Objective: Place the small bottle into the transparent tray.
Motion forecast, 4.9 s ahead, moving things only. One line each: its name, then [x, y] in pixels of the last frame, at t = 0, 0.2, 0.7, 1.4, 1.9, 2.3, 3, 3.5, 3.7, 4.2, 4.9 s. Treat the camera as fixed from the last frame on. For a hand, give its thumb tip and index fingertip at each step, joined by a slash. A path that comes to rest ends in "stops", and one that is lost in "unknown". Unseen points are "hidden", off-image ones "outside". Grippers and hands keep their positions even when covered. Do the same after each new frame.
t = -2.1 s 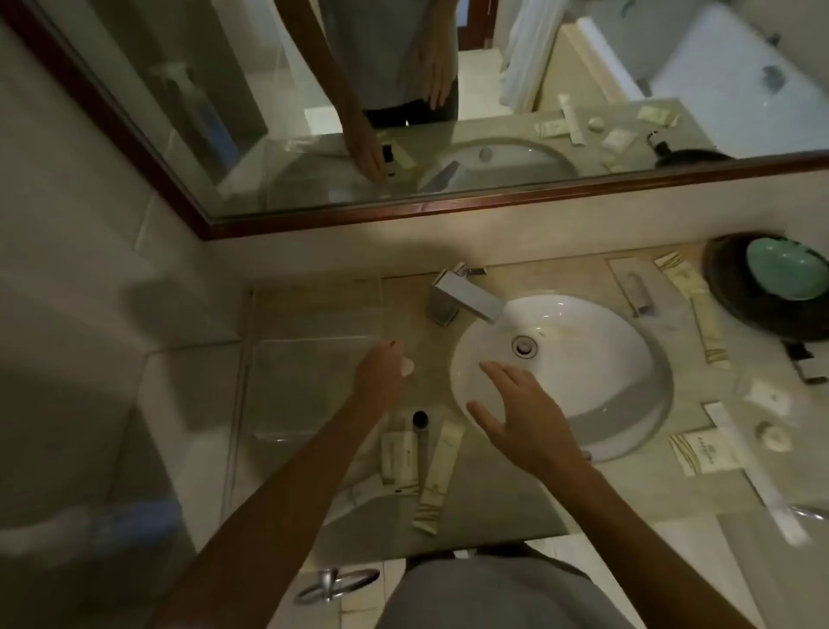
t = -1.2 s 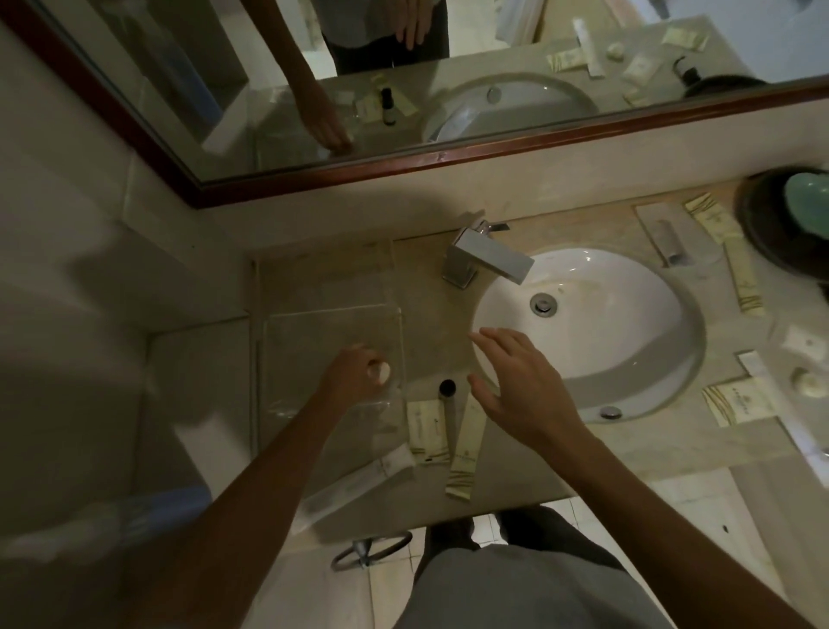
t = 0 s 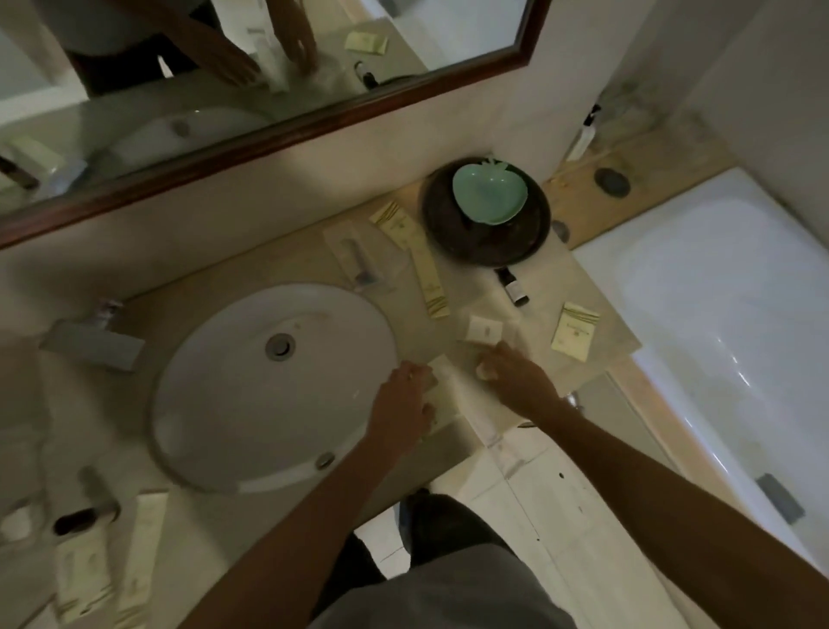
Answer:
small round white soap: [486, 371] [480, 369] [483, 367] outside outside outside outside outside stops
small dark bottle with white label: [513, 288] [513, 288] [504, 283] [101, 440] outside outside outside stops
small dark bottle with white label: [85, 520] [85, 520] [85, 520] [85, 520] [85, 520] [85, 520] [70, 534] [67, 522] [56, 514] [28, 493] outside
left hand: [427, 404]/[426, 368] [469, 391]/[466, 358] [491, 376]/[478, 358] outside [11, 494]/[7, 490] [1, 506]/outside [14, 510]/[22, 482] [63, 576]/[70, 537] [58, 554]/[78, 525] [58, 548]/[73, 537] outside
right hand: [485, 381]/[483, 362] [474, 364]/[488, 344] [499, 288]/[506, 280] [85, 443]/[134, 433] outside [13, 475]/[5, 470] [71, 509]/[86, 499] [100, 521]/[108, 509] [101, 511]/[106, 502] [132, 495]/[135, 487] [150, 478]/[152, 473]

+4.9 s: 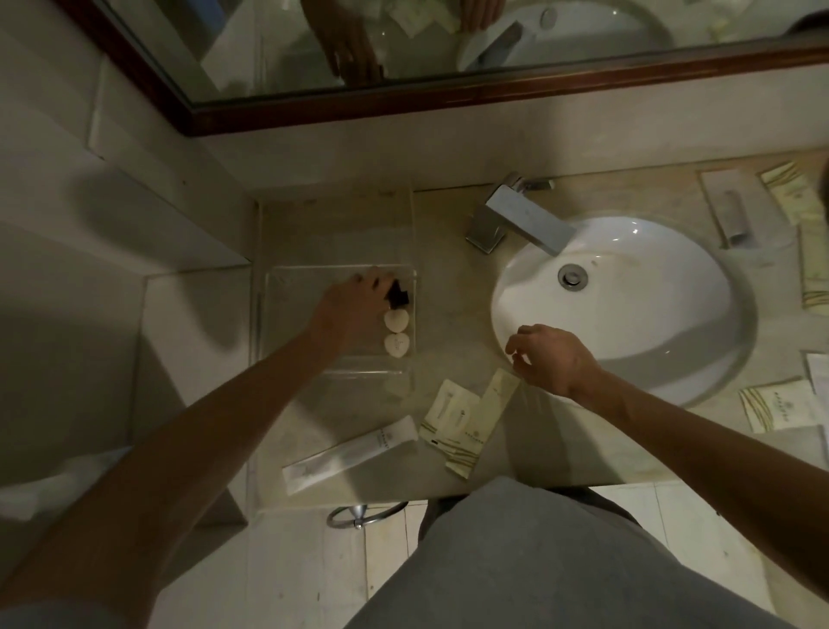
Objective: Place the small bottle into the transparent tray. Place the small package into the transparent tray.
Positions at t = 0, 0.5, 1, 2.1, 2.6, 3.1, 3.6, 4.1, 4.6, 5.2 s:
small dark bottle with white label: [394, 300] [394, 300] [386, 304] [388, 318] stops
left hand: [379, 305]/[385, 278] [364, 318]/[367, 293] [369, 317]/[368, 291] [368, 327]/[360, 304] [377, 318]/[371, 291] [404, 342]/[390, 342] [398, 335]/[393, 330] [402, 327]/[389, 329] [392, 330]/[394, 321] [396, 338]/[392, 322]
right hand: [518, 355]/[511, 351] [501, 376]/[495, 370] [491, 380]/[487, 377] [419, 349]/[433, 368] [416, 343]/[438, 361] [514, 376]/[512, 369] [488, 362]/[477, 355] [422, 336]/[420, 331] [479, 356]/[476, 347] [483, 376]/[477, 369]

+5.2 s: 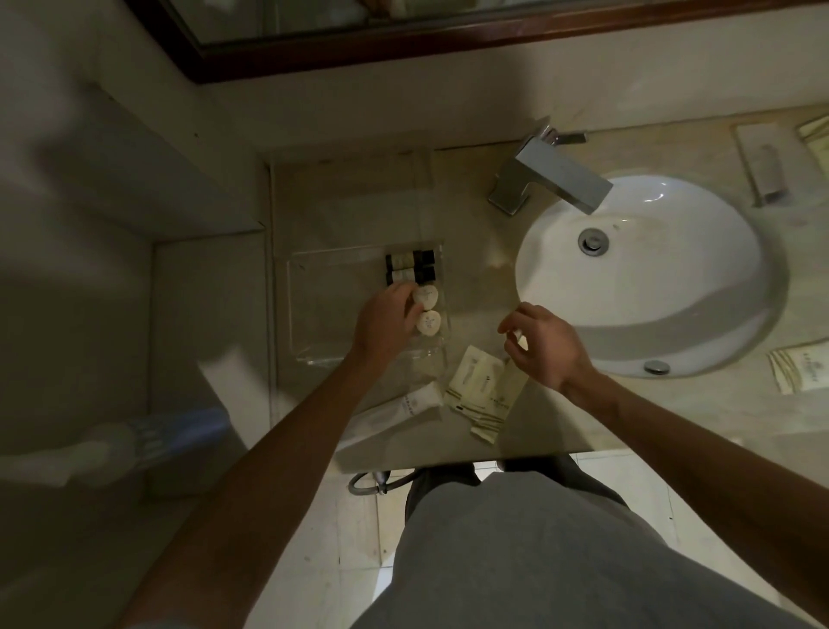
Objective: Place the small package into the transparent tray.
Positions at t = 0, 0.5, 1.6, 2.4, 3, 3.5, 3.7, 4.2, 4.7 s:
long narrow yellow packet: [504, 396] [504, 396] [367, 332] stops
long narrow yellow packet: hidden hidden hidden outside outside outside outside outside [620, 280]
razor in translucent packet: [764, 165] [764, 165] [764, 165] [764, 165] [764, 165] [764, 165] [764, 165] [769, 176] [644, 216]
left hand: [418, 304]/[414, 288] [486, 381]/[482, 361] [352, 327]/[359, 324] [730, 374]/[748, 341] [806, 255]/[808, 224] outside/[814, 224] [815, 258]/[823, 235] [800, 263]/[800, 243] [606, 297]/[580, 273]
right hand: [510, 341]/[504, 334] [537, 385]/[524, 358] [508, 355]/[499, 348] [807, 377]/[801, 348] outside outside outside [772, 188]/[755, 156] [645, 229]/[648, 225]

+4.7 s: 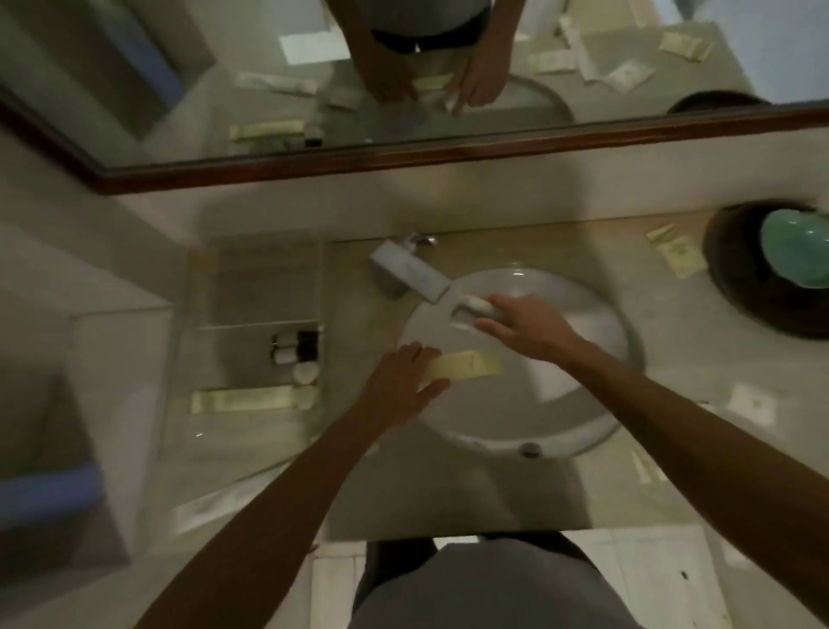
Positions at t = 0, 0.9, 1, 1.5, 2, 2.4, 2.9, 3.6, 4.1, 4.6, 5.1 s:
long narrow yellow packet: [459, 366] [247, 385] stops
razor in translucent packet: [474, 310] [270, 352] [258, 352] [244, 356] [232, 350] stops
small white square packet: [753, 403] [753, 403] [753, 403] [753, 403] [753, 403] [753, 403] [740, 401] [709, 385] [675, 376] [534, 358] [257, 371]
small yellow striped sachet: [677, 250] [677, 250] [677, 250] [677, 250] [677, 250] [677, 250] [679, 250] [694, 305] [678, 315] [577, 321] [323, 393]
left hand: [447, 381]/[436, 356] [229, 381]/[220, 352] [224, 381]/[203, 339] [218, 387]/[229, 361] [364, 362]/[373, 330] [595, 354]/[617, 327] [689, 285]/[688, 252] [698, 400]/[711, 367] [658, 387]/[684, 356] [532, 373]/[527, 333] [256, 400]/[246, 358]
right hand: [478, 321]/[489, 316] [263, 346]/[281, 347] [250, 344]/[265, 344] [254, 332]/[260, 320] [393, 360]/[397, 335] [638, 384]/[631, 368] [748, 398]/[762, 371] [762, 366]/[767, 343] [684, 329]/[680, 295] [567, 325]/[578, 296] [325, 393]/[333, 375]

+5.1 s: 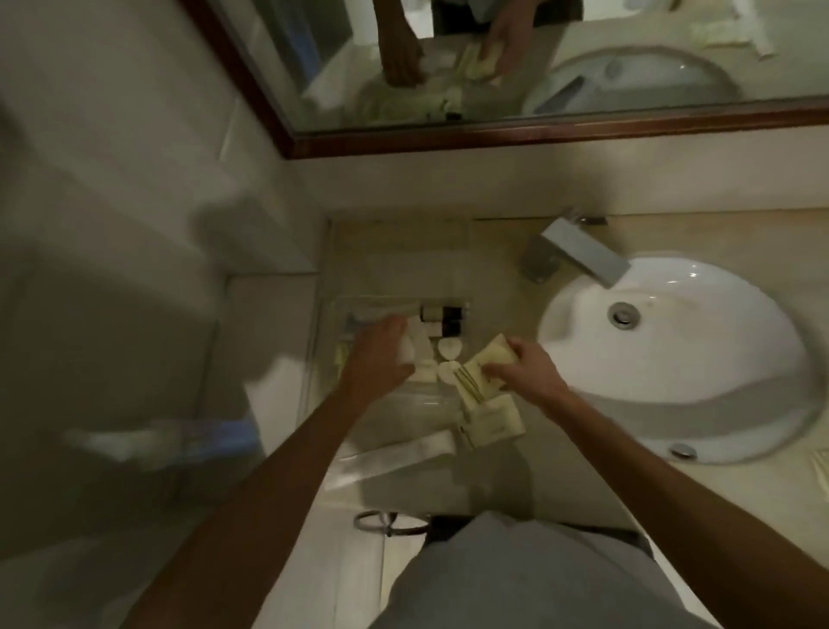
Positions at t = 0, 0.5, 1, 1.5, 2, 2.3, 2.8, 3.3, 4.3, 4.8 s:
small white square packet: [413, 341] [377, 325] stops
small yellow striped sachet: [484, 368] [440, 360] [373, 363] [362, 353] [362, 356] [358, 356] [351, 355] [351, 355] hidden hidden
small yellow striped sachet: [492, 421] [492, 421] [492, 421] [483, 425] [473, 414] [403, 370] [413, 363] [413, 384] [372, 363] [354, 360]
left hand: [411, 370]/[401, 328] [389, 355]/[378, 292] [355, 313]/[357, 302] [379, 374]/[392, 362] [378, 383]/[383, 350] [362, 368]/[371, 332] [422, 386]/[419, 361] [422, 397]/[419, 355] [359, 378]/[390, 351] [584, 427]/[607, 389]
right hand: [485, 369]/[489, 352] [446, 354]/[449, 344] [395, 358]/[408, 346] [495, 450]/[492, 402] [481, 436]/[484, 391] [433, 404]/[452, 326] [473, 395]/[485, 355] [477, 392]/[482, 359] [487, 389]/[495, 354] [637, 413]/[654, 383]

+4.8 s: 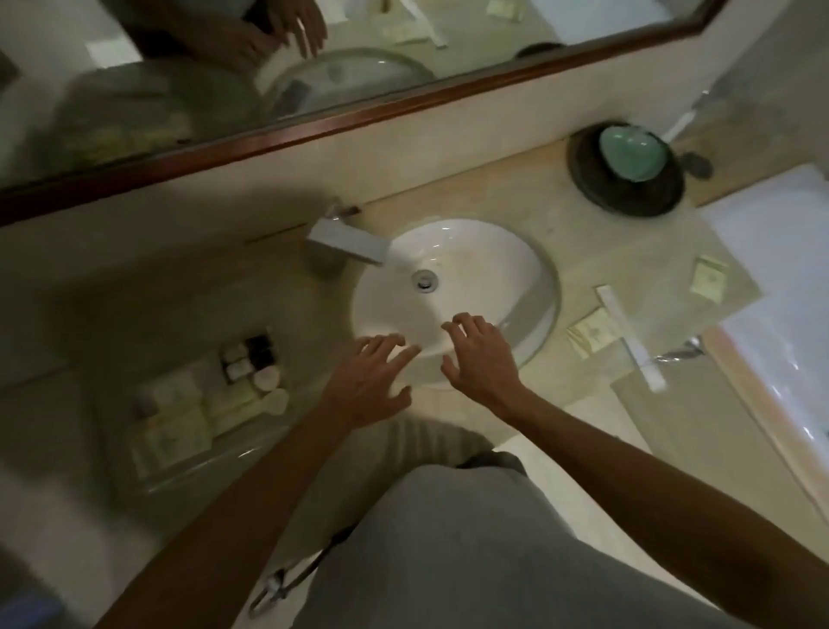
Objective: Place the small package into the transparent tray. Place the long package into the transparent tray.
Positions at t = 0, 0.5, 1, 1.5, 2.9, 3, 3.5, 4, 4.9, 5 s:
small yellow striped sachet: [709, 279] [759, 256] [689, 260] [619, 305] [499, 358] [417, 365] [252, 400] stops
small yellow striped sachet: [593, 332] [593, 332] [595, 331] [560, 324] [486, 365] [409, 371] [253, 403] [249, 410] stops
long white package: [631, 337] [631, 337] [631, 337] [631, 337] [520, 335] [463, 340] [330, 386] [268, 381] [217, 398] [217, 398]
long white package: [250, 518] [250, 518] [250, 518] [250, 518] [250, 518] [250, 518] [250, 518] [250, 518] [250, 518] [269, 504]
left hand: [407, 391]/[414, 350] [595, 346]/[594, 304] [602, 343]/[598, 307] [596, 340]/[557, 295] [498, 383]/[484, 339] [421, 388]/[401, 352] [249, 432]/[238, 380] [211, 429]/[155, 381] [267, 525]/[252, 496] [264, 522]/[251, 499]
right hand: [444, 359]/[448, 329] [725, 310]/[709, 279] [657, 294]/[662, 261] [592, 340]/[583, 308] [540, 353]/[544, 342] [481, 365]/[483, 352] [354, 408]/[353, 396] [291, 403]/[288, 388] [283, 489]/[264, 461] [315, 501]/[297, 476]

